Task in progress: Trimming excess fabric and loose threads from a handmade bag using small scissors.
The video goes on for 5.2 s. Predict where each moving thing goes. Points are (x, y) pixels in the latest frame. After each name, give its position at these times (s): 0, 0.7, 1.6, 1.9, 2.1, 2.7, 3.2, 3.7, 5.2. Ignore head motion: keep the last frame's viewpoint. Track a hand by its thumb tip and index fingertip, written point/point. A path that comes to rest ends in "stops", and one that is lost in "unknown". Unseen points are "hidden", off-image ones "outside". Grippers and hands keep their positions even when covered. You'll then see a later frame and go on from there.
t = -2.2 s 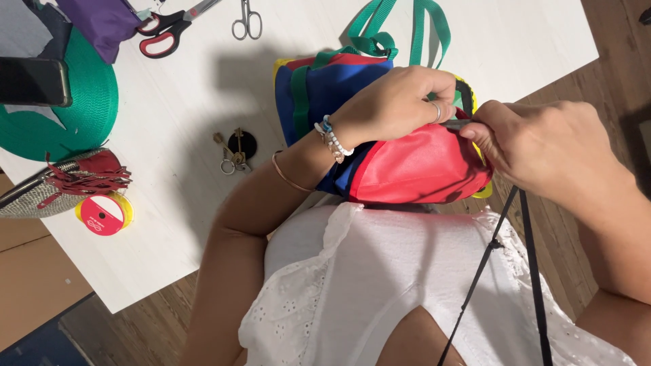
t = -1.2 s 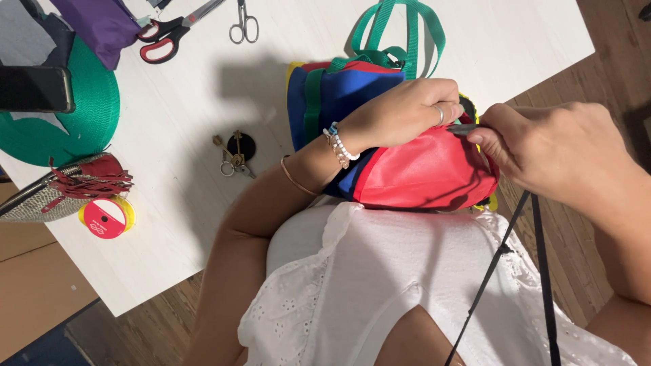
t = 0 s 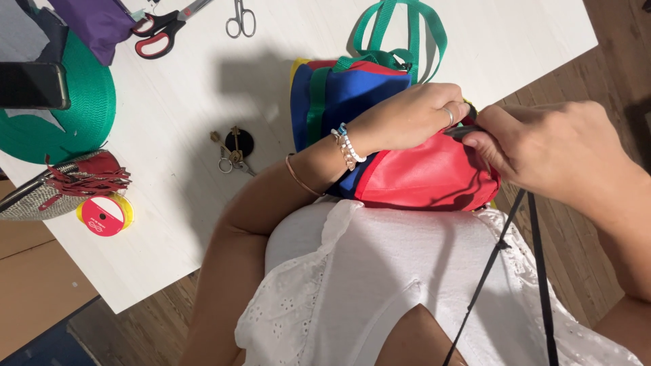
multicolored bag with green straps: (397, 137) (370, 92) (377, 56) (385, 61) (381, 71) (389, 102) (388, 121) (393, 126) (402, 138)
small thread snips on a black cord: (466, 131) (471, 91) (503, 29) (508, 22) (473, 35) (492, 64) (487, 79) (476, 110) (483, 122)
left hand: (461, 105)/(448, 125) (401, 105)/(393, 95) (352, 107)/(346, 120) (336, 145)/(338, 165) (331, 92)/(346, 68) (439, 96)/(448, 54) (450, 97)/(446, 89) (459, 81)/(437, 92) (472, 99)/(451, 103)
right hand: (472, 136)/(504, 128) (445, 90)/(449, 96) (472, 23)/(471, 31) (478, 17)/(480, 21) (441, 38)/(449, 43) (467, 57)/(464, 60) (455, 75)/(455, 71) (482, 114)/(518, 112) (486, 129)/(525, 125)

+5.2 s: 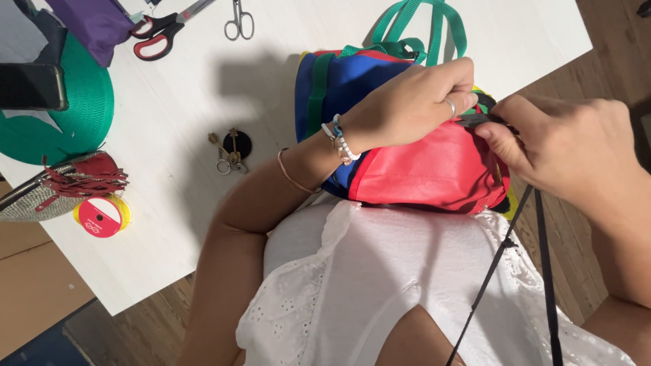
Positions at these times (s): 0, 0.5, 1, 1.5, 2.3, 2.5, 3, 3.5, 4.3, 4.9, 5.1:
multicolored bag with green straps: (400, 136) (398, 137) (402, 139) (407, 139) (402, 133) (400, 133) (408, 137) (411, 141) stops
small thread snips on a black cord: (480, 120) (478, 120) (479, 122) (517, 136) (488, 161) (484, 152) (505, 115) (490, 145) (485, 142) (488, 148) (487, 149)
left hand: (469, 97)/(448, 101) (467, 98)/(450, 101) (470, 100)/(455, 104) (474, 124)/(453, 123) (448, 143)/(426, 136) (455, 147)/(432, 147) (469, 138)/(450, 138) (469, 120)/(463, 131) (477, 122)/(464, 129) stops
right hand: (483, 128)/(522, 124) (477, 127)/(521, 127) (475, 125)/(527, 132) (489, 161)/(493, 119) (483, 132)/(476, 132) (478, 126)/(471, 129) (479, 127)/(497, 117) (495, 151)/(529, 150) (483, 147)/(521, 145) (492, 153)/(527, 151) (492, 151)/(523, 148)

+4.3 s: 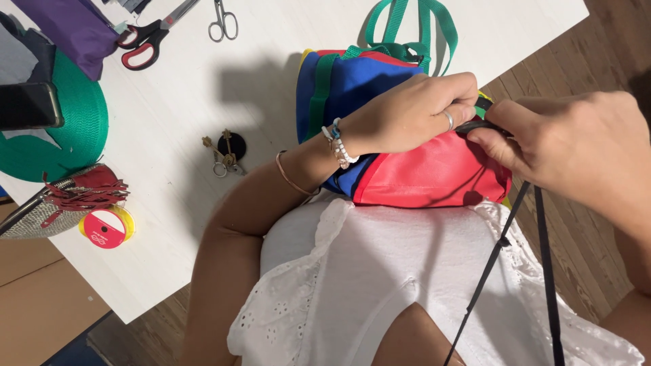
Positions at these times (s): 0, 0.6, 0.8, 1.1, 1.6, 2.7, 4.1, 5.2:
multicolored bag with green straps: (399, 132) (404, 132) (403, 133) (404, 134) (407, 132) (408, 131) (382, 115) (398, 128)
small thread snips on a black cord: (478, 126) (482, 132) (481, 133) (481, 134) (474, 144) (485, 137) (467, 92) (484, 133)
left hand: (467, 106)/(454, 115) (465, 107)/(451, 117) (467, 109)/(456, 117) (467, 110)/(460, 119) (471, 113)/(459, 123) (471, 112)/(461, 123) (434, 113)/(405, 117) (450, 105)/(444, 122)
right hand: (476, 132)/(517, 127) (486, 137)/(523, 132) (486, 135)/(519, 130) (483, 138)/(514, 130) (483, 151)/(503, 139) (487, 152)/(509, 133) (445, 83)/(445, 91) (489, 139)/(526, 139)

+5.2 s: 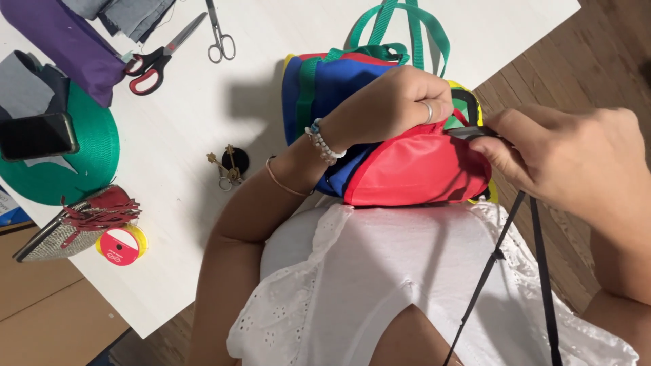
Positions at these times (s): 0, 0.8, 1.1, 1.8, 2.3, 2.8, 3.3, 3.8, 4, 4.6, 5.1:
multicolored bag with green straps: (387, 134) (394, 137) (396, 138) (405, 140) stops
small thread snips on a black cord: (473, 132) (471, 124) (470, 126) (465, 127) (465, 127) (462, 125) (471, 132) (463, 129) (463, 129) (475, 131) (470, 129)
left hand: (434, 108)/(430, 125) (448, 100)/(432, 118) (449, 101)/(430, 118) (446, 101)/(434, 123) (449, 102)/(435, 123) (451, 104)/(435, 123) (450, 103)/(435, 124) (452, 104)/(439, 125) (454, 106)/(436, 124) (451, 107)/(441, 127) (456, 109)/(442, 124)
right hand: (478, 138)/(516, 134) (469, 129)/(516, 129) (468, 128)/(519, 134) (466, 137)/(505, 126) (464, 133)/(517, 135) (462, 137)/(493, 121) (473, 138)/(511, 133) (465, 137)/(499, 124) (466, 138)/(486, 120) (474, 141)/(483, 125) (466, 141)/(476, 120)

